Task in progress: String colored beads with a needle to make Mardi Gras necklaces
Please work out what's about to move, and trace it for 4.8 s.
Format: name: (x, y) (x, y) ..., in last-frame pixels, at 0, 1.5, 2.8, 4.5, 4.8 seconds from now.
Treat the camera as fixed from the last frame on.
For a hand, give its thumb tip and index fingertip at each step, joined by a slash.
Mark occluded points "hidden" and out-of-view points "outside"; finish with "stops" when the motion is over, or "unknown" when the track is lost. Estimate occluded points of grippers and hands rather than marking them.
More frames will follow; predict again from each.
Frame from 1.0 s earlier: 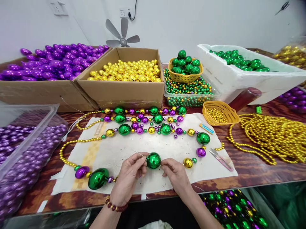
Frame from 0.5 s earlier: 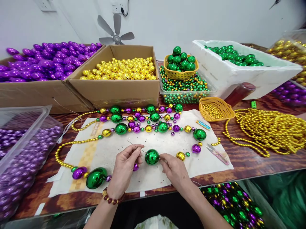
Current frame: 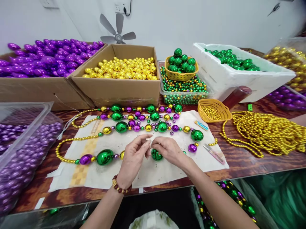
thin metal needle: (153, 138) (209, 150) (203, 138) stops
left hand: (151, 142)/(153, 137) (155, 161)/(162, 158) (155, 172)/(163, 172) (161, 175)/(162, 167) unknown
right hand: (155, 145)/(153, 149) (215, 158)/(212, 156) unknown

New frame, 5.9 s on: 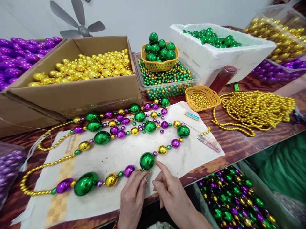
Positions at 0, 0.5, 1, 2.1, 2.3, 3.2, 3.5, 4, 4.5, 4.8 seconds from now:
purple, green and gold bead necklace: (147, 161) (148, 159) (148, 160) (151, 166) (151, 167) (152, 171) (151, 170) (149, 168) (148, 167) (151, 163)
left hand: (144, 180)/(149, 173) (145, 176)/(148, 168) (146, 175)/(148, 166) (143, 185)/(148, 177) (143, 188)/(149, 179) (139, 191)/(145, 182) (140, 189)/(144, 181) (140, 184)/(142, 175) (139, 182)/(141, 173) (141, 178)/(142, 170)
right hand: (157, 179)/(154, 160) (163, 168)/(160, 152) (166, 167)/(164, 150) (164, 168)/(157, 158) (165, 168)/(158, 157) (166, 174)/(158, 163) (158, 177)/(156, 160) (162, 173)/(162, 155) (168, 158)/(162, 149) (173, 157)/(166, 147)

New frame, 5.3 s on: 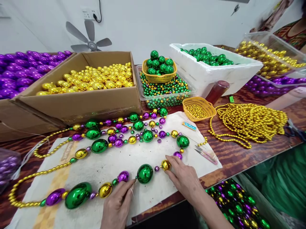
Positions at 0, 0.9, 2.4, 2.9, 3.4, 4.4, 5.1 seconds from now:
left hand: (132, 190)/(134, 180) (129, 192)/(131, 182) (129, 191)/(133, 182) (128, 193)/(135, 183) (128, 194)/(134, 186) (129, 195)/(132, 183) (128, 196)/(131, 184)
right hand: (168, 170)/(165, 157) (176, 138)/(175, 134) (178, 137)/(179, 135) (178, 138)/(180, 137) (177, 142)/(180, 135) (181, 129)/(178, 128) (179, 151)/(176, 132)

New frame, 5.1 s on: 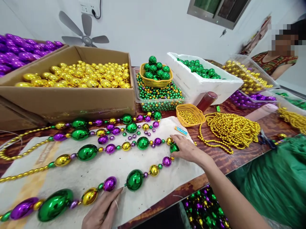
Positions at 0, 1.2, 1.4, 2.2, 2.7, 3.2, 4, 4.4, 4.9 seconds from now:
purple, green and gold bead necklace: (134, 180) (135, 180) (135, 180) (134, 181) (134, 182) (133, 183) (135, 184) (131, 182) (129, 183)
left hand: (116, 203)/(119, 190) (118, 203)/(121, 190) (118, 202)/(121, 190) (118, 202)/(122, 191) (117, 203)/(122, 191) (117, 204)/(122, 191) (115, 216)/(126, 200) (116, 214)/(124, 198) (119, 211)/(127, 198)
right hand: (172, 155)/(169, 136) (162, 158)/(157, 153) (163, 167)/(159, 166) (157, 173)/(153, 169) (146, 175)/(146, 176) (135, 197)/(130, 171) (140, 192)/(131, 172) (127, 196)/(125, 195) (127, 196)/(124, 197)

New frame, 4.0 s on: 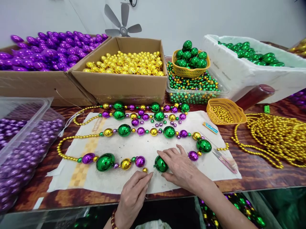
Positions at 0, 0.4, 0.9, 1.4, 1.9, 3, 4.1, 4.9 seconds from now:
purple, green and gold bead necklace: (161, 163) (158, 161) (156, 161) (157, 162) (165, 162) (160, 167) (162, 157) (163, 153)
left hand: (145, 182)/(154, 173) (145, 182)/(153, 172) (148, 180)/(155, 172) (146, 176)/(151, 168) (148, 170)/(151, 163) (147, 168)/(154, 163) (152, 146)/(155, 151) (144, 137)/(145, 133)
right hand: (165, 172)/(158, 153) (155, 171)/(153, 169) (154, 171)/(152, 171) (156, 166)/(154, 163) (181, 172)/(175, 167) (163, 164)/(163, 169) (155, 146)/(154, 150) (160, 144)/(159, 144)

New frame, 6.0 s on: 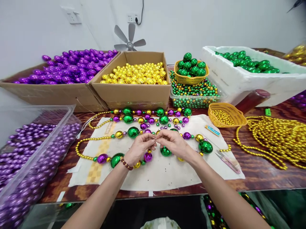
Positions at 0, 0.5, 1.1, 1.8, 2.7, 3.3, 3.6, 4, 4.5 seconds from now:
left hand: (158, 140)/(158, 139) (155, 140)/(154, 140) (156, 138)/(152, 134) (154, 141)/(157, 139) (147, 155)/(152, 143) (155, 151)/(158, 145) (158, 146)/(160, 144) (160, 146)/(161, 145) (153, 141)/(151, 140)
right hand: (159, 140)/(157, 143) (153, 137)/(152, 138) (159, 139)/(158, 141) (164, 137)/(164, 138) (166, 139)/(167, 140) (165, 138)/(166, 139) (164, 137)/(164, 139) (163, 136)/(164, 137) (161, 138)/(159, 139)

